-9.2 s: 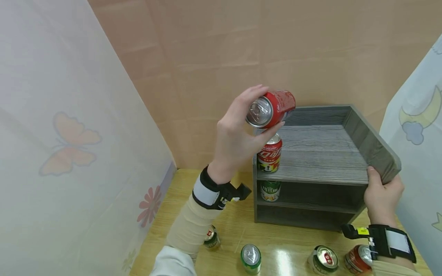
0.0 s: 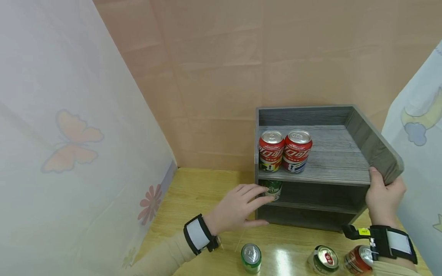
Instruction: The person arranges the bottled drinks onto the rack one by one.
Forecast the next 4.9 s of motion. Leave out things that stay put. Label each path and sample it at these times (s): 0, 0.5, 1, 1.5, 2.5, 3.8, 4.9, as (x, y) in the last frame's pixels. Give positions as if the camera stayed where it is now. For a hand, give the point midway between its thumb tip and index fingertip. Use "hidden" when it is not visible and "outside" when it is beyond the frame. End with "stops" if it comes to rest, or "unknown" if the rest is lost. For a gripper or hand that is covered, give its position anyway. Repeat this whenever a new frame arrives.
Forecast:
bright green Sprite can: (251, 258) (251, 258) (253, 261) (253, 261) (257, 244) (267, 216) (273, 222)
left hand: (275, 214) (268, 263) (262, 272) (260, 266) (264, 249) (273, 220) (282, 224)

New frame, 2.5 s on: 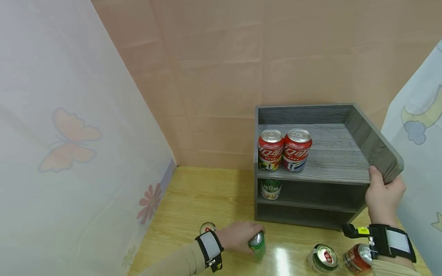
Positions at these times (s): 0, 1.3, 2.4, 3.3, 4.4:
bright green Sprite can: (257, 243) (267, 216) (273, 220) (274, 218) (272, 211)
left hand: (264, 248) (272, 219) (281, 223) (279, 218) (280, 214)

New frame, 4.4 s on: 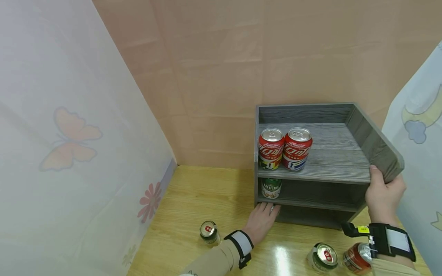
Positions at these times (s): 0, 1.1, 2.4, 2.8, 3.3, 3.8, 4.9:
left hand: (280, 213) (278, 212) (283, 225) (277, 225) (244, 203) (226, 212) (219, 237)

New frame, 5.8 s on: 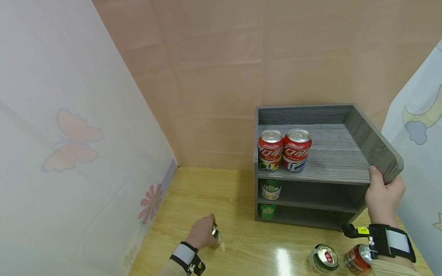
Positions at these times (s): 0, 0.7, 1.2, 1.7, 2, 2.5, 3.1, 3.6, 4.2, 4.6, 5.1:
dark green and silver beer can: (215, 234) (217, 233) (222, 227) (226, 219) (230, 215) (233, 210) (239, 205) (247, 206) (269, 206) (282, 208) (299, 208)
left hand: (218, 238) (221, 238) (225, 230) (230, 220) (235, 216) (240, 208) (246, 206) (254, 207) (276, 209) (291, 214) (307, 216)

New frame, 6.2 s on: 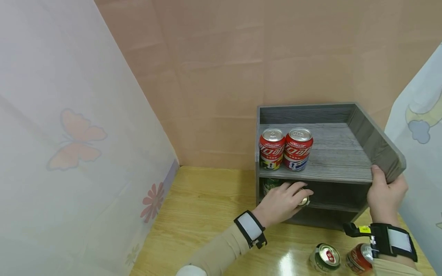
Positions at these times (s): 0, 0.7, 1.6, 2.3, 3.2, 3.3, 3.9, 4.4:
dark green and silver beer can: (303, 199) (303, 194) (301, 188) (301, 186) (301, 188) stops
left hand: (314, 202) (314, 197) (305, 188) (306, 184) (307, 186) (306, 187) (306, 194) (308, 198)

